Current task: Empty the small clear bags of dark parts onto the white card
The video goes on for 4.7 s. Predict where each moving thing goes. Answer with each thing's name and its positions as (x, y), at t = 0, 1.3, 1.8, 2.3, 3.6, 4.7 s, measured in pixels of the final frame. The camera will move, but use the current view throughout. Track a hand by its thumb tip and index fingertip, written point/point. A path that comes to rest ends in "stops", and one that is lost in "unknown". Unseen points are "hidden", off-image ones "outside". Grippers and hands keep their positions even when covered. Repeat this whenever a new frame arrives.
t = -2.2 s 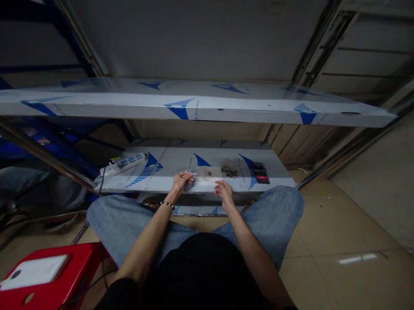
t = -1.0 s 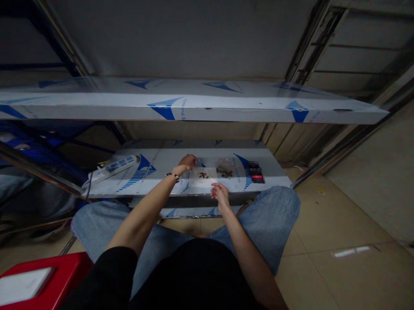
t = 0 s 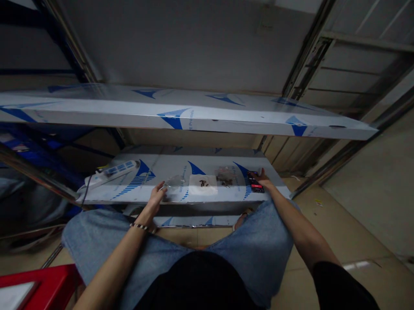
small clear plastic bag: hidden (225, 176) (223, 179) (200, 203) (193, 201) (198, 208)
left hand: (168, 190)/(166, 184) (184, 201)/(185, 199) (196, 201)/(200, 204) (201, 204)/(200, 208) (189, 199)/(187, 194) (199, 206)/(198, 210)
right hand: (251, 175)/(262, 171) (226, 179)/(227, 179) (222, 186)/(219, 184) (202, 199)/(202, 192) (197, 206)/(198, 207) (196, 207)/(199, 209)

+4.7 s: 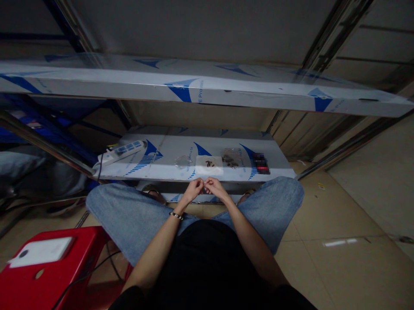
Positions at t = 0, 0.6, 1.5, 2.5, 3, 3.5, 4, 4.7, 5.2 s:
small clear plastic bag: (204, 185) (205, 184) (206, 179) (208, 177) (207, 178) (208, 177) (200, 166) (205, 157) (191, 154)
left hand: (205, 183)/(204, 187) (202, 184)/(202, 187) (203, 177)/(204, 180) (204, 179)/(202, 180) (201, 178)/(202, 178) (207, 183)/(206, 180) (194, 164)/(190, 164) (200, 159)/(200, 157) (184, 149)/(186, 150)
right hand: (202, 184)/(205, 186) (209, 182)/(212, 186) (209, 178)/(209, 175) (215, 172)/(215, 172) (215, 172)/(215, 172) (216, 171)/(215, 172) (220, 171)/(219, 170) (220, 173)/(218, 174) (211, 178)/(211, 169)

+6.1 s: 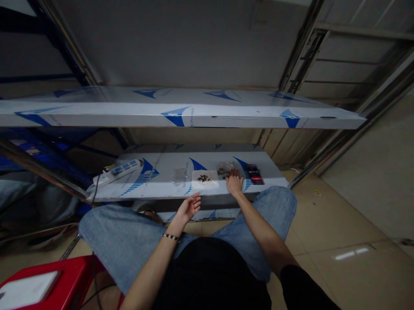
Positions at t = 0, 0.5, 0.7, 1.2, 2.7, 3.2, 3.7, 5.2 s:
small clear plastic bag: (230, 173) (203, 196) (200, 197) (205, 195) (204, 196) (204, 199) (204, 198) (206, 193)
left hand: (197, 200)/(199, 194) (202, 194)/(204, 191) (199, 195)/(200, 194) (204, 198)/(202, 193) (207, 195)/(205, 201) (204, 195)/(205, 203) (203, 197)/(202, 203) (200, 193)/(202, 190)
right hand: (228, 177)/(231, 169) (204, 196)/(202, 190) (205, 195)/(202, 191) (210, 189)/(210, 190) (204, 195)/(203, 197) (202, 196)/(204, 199) (206, 197)/(207, 198) (208, 191)/(207, 188)

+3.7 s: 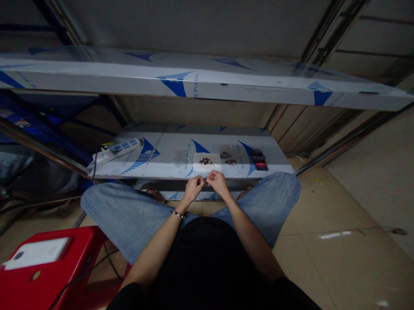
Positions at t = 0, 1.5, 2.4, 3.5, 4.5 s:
small clear plastic bag: (205, 180) (207, 175) (206, 174) (207, 171) (202, 153)
left hand: (204, 180)/(203, 185) (201, 175)/(203, 173) (200, 175)/(198, 173) (197, 172)/(195, 172) (196, 153)/(196, 152)
right hand: (207, 179)/(208, 180) (210, 174)/(208, 171) (214, 169)/(214, 170) (223, 168)/(222, 167) (223, 170)/(223, 170)

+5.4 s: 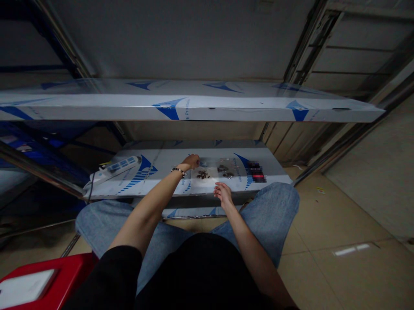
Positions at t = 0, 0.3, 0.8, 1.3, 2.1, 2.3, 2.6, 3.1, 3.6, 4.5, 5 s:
small clear plastic bag: (205, 164) (197, 162) (181, 171) stops
small clear plastic bag: hidden hidden hidden (226, 167) (205, 178) (197, 195) (207, 190) (204, 191) (202, 195) (202, 200) (203, 200)
left hand: (198, 165)/(198, 166) (192, 159)/(192, 159) (179, 174)/(183, 173) (196, 193)/(199, 188) (195, 190)/(200, 189) (197, 189)/(200, 191) (205, 195)/(207, 198) (200, 190)/(200, 191) (196, 190)/(194, 188) (204, 197)/(203, 203) (204, 199)/(204, 201)
right hand: (217, 185)/(217, 184) (220, 184)/(220, 182) (221, 185)/(223, 173) (221, 176)/(221, 168) (204, 191)/(203, 176) (198, 206)/(194, 190) (212, 191)/(211, 183) (210, 191)/(211, 192) (206, 194)/(207, 196) (199, 202)/(202, 203) (200, 195)/(204, 196)

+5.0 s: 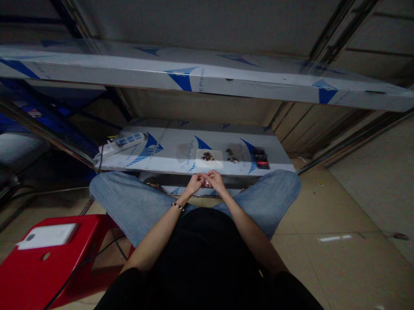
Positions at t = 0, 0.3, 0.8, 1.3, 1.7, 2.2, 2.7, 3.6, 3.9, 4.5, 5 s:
small clear plastic bag: (206, 180) (206, 179) (206, 180) (206, 180) (206, 181) (206, 179) (207, 178) (205, 174) (206, 173) (208, 171) (211, 178)
left hand: (207, 179)/(206, 181) (207, 177)/(206, 181) (206, 178)/(206, 183) (205, 180)/(206, 184) (205, 180)/(204, 184) (204, 179)/(204, 183) (206, 178)/(205, 182) (200, 169)/(200, 172) (199, 168)/(201, 172) (203, 171)/(201, 170) (211, 177)/(208, 176)
right hand: (203, 175)/(207, 176) (205, 174)/(207, 176) (205, 176)/(207, 176) (206, 175)/(207, 177) (204, 178)/(207, 181) (208, 178)/(209, 179) (207, 179)/(207, 173) (210, 171)/(212, 173) (212, 168)/(212, 171) (215, 167)/(216, 167) (221, 168)/(216, 172)

